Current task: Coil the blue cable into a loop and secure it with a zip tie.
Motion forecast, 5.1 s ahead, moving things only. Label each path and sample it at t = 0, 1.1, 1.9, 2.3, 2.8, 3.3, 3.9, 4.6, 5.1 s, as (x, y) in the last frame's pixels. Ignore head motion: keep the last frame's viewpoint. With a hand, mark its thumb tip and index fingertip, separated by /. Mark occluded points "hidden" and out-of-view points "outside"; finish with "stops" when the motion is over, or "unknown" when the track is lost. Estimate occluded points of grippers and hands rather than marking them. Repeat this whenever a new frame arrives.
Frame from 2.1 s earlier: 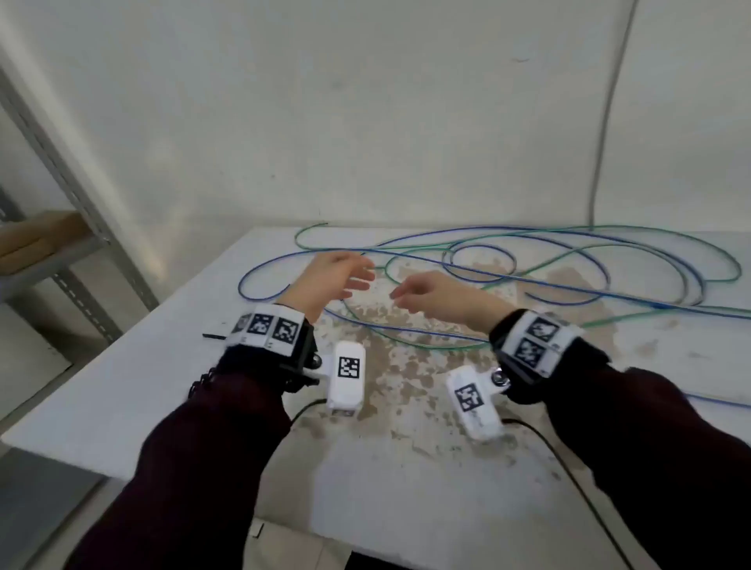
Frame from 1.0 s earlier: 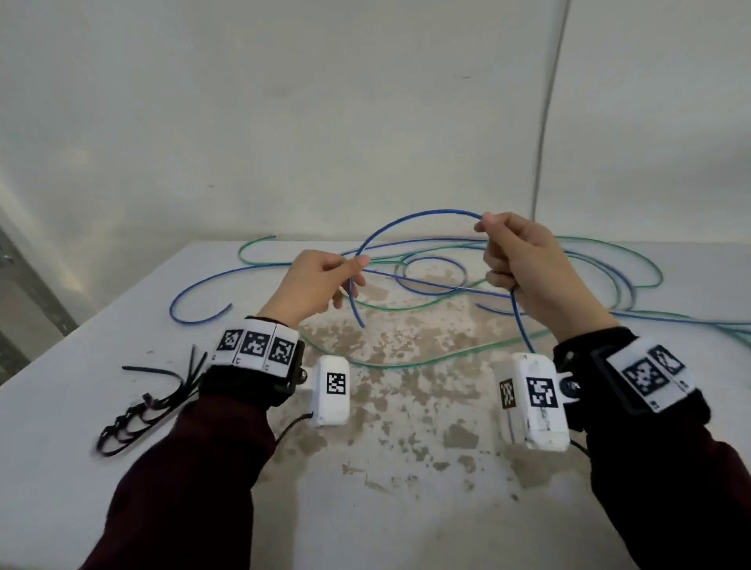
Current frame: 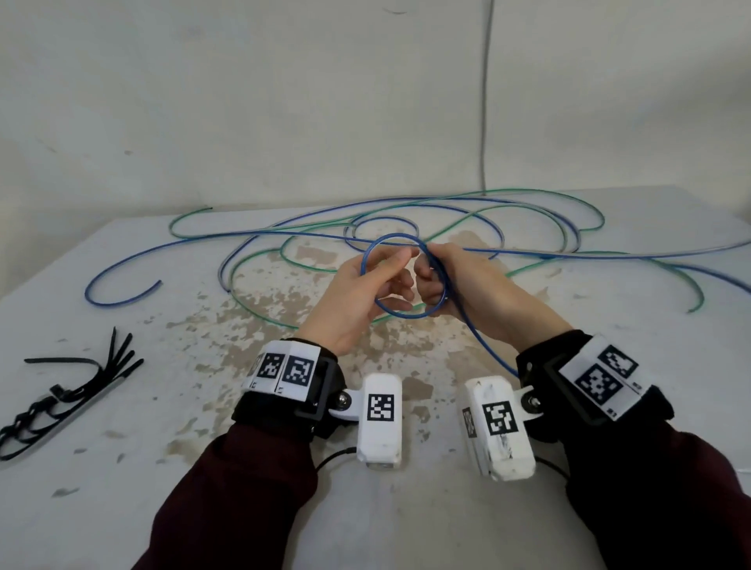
blue cable: (405, 276) (423, 308) (391, 289) (392, 277) (425, 286) (413, 306) (409, 218) (383, 207) (387, 208)
left hand: (405, 252)/(419, 258) (404, 269)/(409, 288) (387, 249)/(390, 267) (375, 236)/(380, 257) (396, 268)/(405, 290) (403, 271)/(404, 295) (384, 187)/(388, 211) (363, 175)/(368, 200) (368, 167)/(366, 195)
right hand: (423, 243)/(428, 275) (421, 254)/(426, 291) (427, 248)/(410, 281) (416, 255)/(411, 273) (429, 245)/(422, 273) (410, 258)/(410, 288) (406, 168)/(406, 207) (402, 180)/(387, 205) (409, 173)/(399, 205)

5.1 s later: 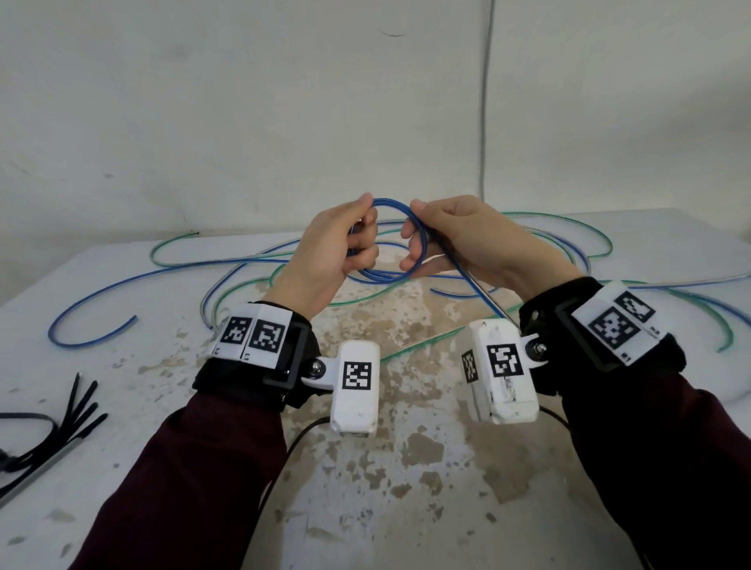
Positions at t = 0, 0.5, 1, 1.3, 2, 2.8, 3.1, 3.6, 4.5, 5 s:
blue cable: (387, 240) (389, 232) (384, 223) (386, 217) (366, 203) (399, 218) (401, 239) (381, 224) (398, 255) (412, 257)
left hand: (366, 195)/(364, 226) (367, 194)/(364, 224) (354, 181)/(355, 212) (347, 178)/(355, 209) (323, 169)/(333, 198) (361, 194)/(368, 217) (377, 196)/(387, 224) (350, 190)/(362, 212) (387, 206)/(386, 240) (393, 210)/(389, 243)
right hand: (411, 202)/(400, 236) (407, 187)/(413, 225) (413, 189)/(394, 232) (403, 198)/(387, 220) (407, 192)/(376, 224) (428, 178)/(445, 216) (422, 192)/(438, 228) (415, 204)/(396, 229) (402, 202)/(398, 239) (406, 194)/(423, 228)

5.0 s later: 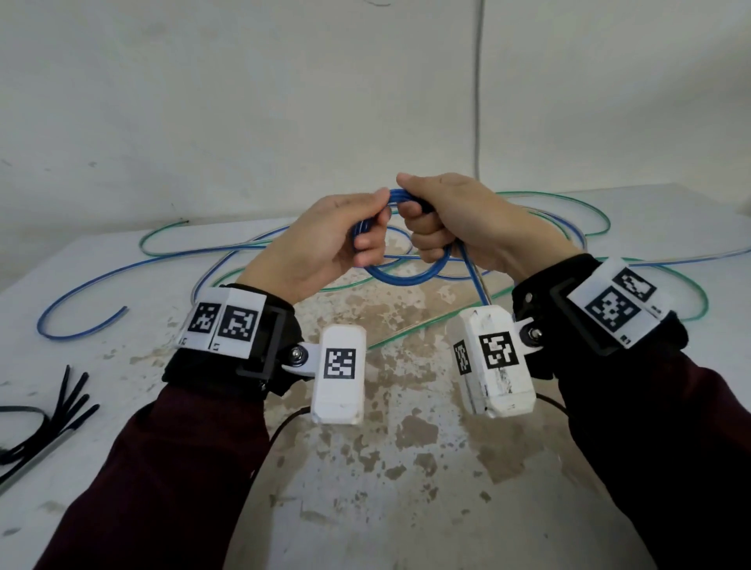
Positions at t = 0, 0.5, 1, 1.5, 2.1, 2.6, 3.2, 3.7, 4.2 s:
blue cable: (402, 237) (397, 239) (393, 217) (390, 203) (390, 192) (398, 232) (367, 188) (388, 210) (377, 200)
left hand: (381, 189)/(378, 224) (379, 182)/(374, 222) (373, 164)/(372, 205) (355, 156)/(361, 193) (354, 142)/(359, 183) (385, 172)/(374, 217) (326, 131)/(333, 173) (351, 153)/(364, 193) (354, 140)/(350, 181)
right hand: (395, 172)/(413, 207) (390, 167)/(403, 214) (396, 152)/(399, 194) (404, 143)/(409, 185) (407, 132)/(385, 186) (394, 159)/(395, 211) (405, 150)/(376, 191) (401, 151)/(413, 191) (404, 146)/(383, 192)

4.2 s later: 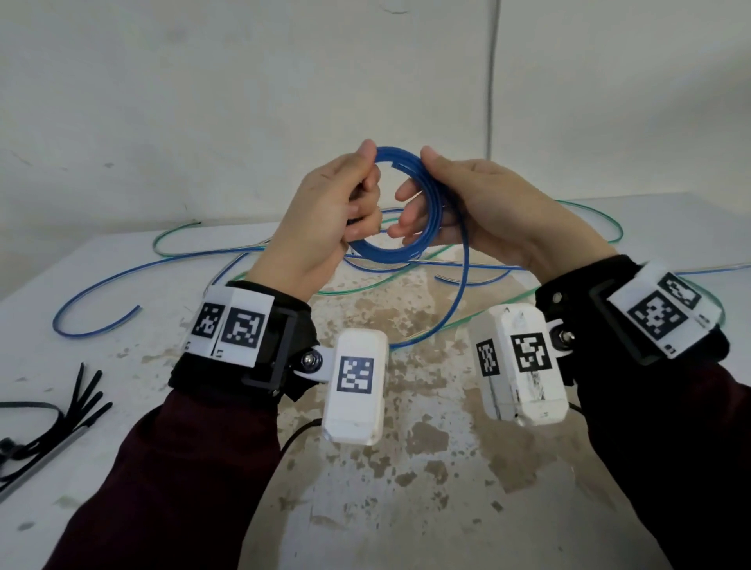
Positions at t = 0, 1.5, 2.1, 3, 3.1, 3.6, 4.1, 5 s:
blue cable: (392, 206) (425, 236) (375, 182) (400, 234) (382, 219) (398, 225) (385, 231) (382, 223)
left hand: (371, 145)/(366, 187) (402, 174)/(416, 212) (322, 129)/(346, 168) (384, 166)/(383, 183) (361, 154)/(366, 170) (356, 186)/(378, 180) (382, 178)/(383, 183) (370, 165)/(369, 172)
right hand: (421, 152)/(399, 197) (413, 169)/(423, 213) (423, 169)/(392, 194) (414, 179)/(402, 207) (423, 183)/(396, 206) (421, 180)/(391, 196) (402, 195)/(394, 211) (403, 168)/(379, 194)

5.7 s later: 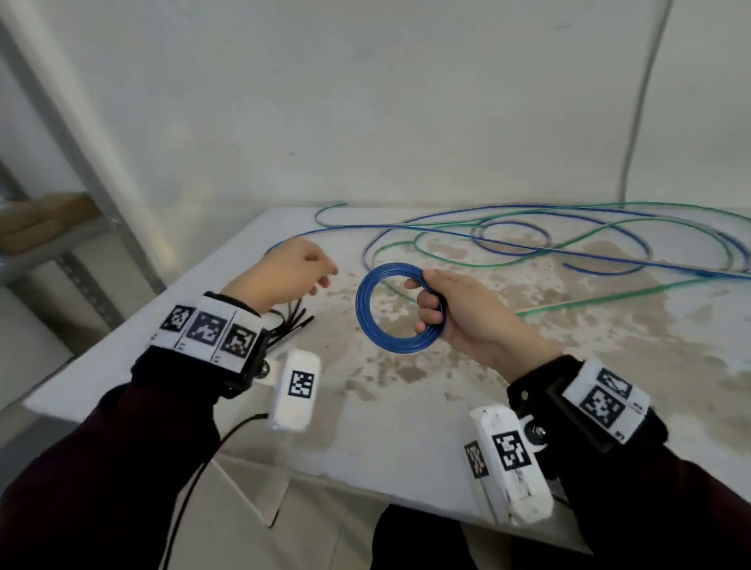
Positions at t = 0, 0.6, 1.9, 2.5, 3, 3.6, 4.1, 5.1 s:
blue cable: (401, 308) (374, 320) (560, 296) (569, 305) (553, 305) (550, 303) (551, 305) (551, 329)
black zip tie: (277, 313) hidden (548, 245) (572, 298) (555, 276) (576, 267) (573, 283) (582, 293)
left hand: (334, 261)/(337, 275) (272, 331)/(262, 320) (529, 199)/(546, 198) (583, 238)/(573, 260) (553, 257)/(559, 264) (543, 256)/(550, 250) (547, 251)/(558, 246) (573, 274)/(590, 269)
right hand: (424, 268)/(406, 287) (398, 283)/(378, 299) (573, 249)/(555, 271) (578, 257)/(559, 279) (571, 257)/(551, 279) (578, 247)/(554, 269) (567, 253)/(572, 291) (576, 258)/(576, 264)

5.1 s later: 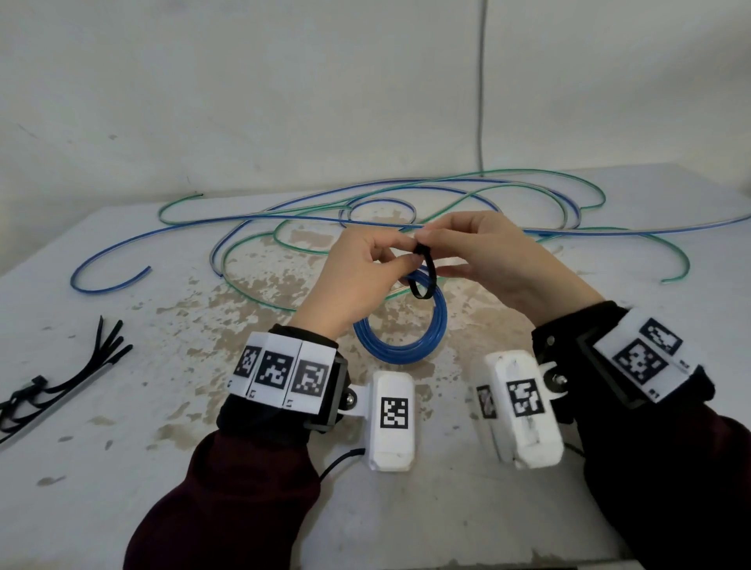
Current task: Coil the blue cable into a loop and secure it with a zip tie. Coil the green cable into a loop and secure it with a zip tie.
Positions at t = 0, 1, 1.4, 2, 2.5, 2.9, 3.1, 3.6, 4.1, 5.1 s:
blue cable: (400, 316) (417, 317) (420, 317) (414, 320) (415, 302) (413, 312) (412, 303) (416, 303) (438, 289) (748, 291)
black zip tie: (424, 273) (434, 235) (435, 232) (437, 236) (431, 237) (431, 219) (434, 212) (438, 210) (440, 208) hidden
left hand: (415, 253)/(429, 245) (418, 251)/(431, 269) (428, 240)/(437, 264) (429, 256)/(427, 281) (415, 244)/(423, 256) (411, 254)/(423, 262) (418, 239)/(429, 250) (422, 245)/(429, 257) (414, 233)/(439, 235) (539, 256)/(556, 262)
right hand: (415, 235)/(415, 242) (422, 230)/(434, 241) (422, 229)/(437, 242) (424, 230)/(441, 243) (421, 231)/(421, 245) (417, 241)/(432, 248) (421, 227)/(434, 238) (420, 224)/(435, 237) (437, 240)/(430, 226) (744, 265)/outside

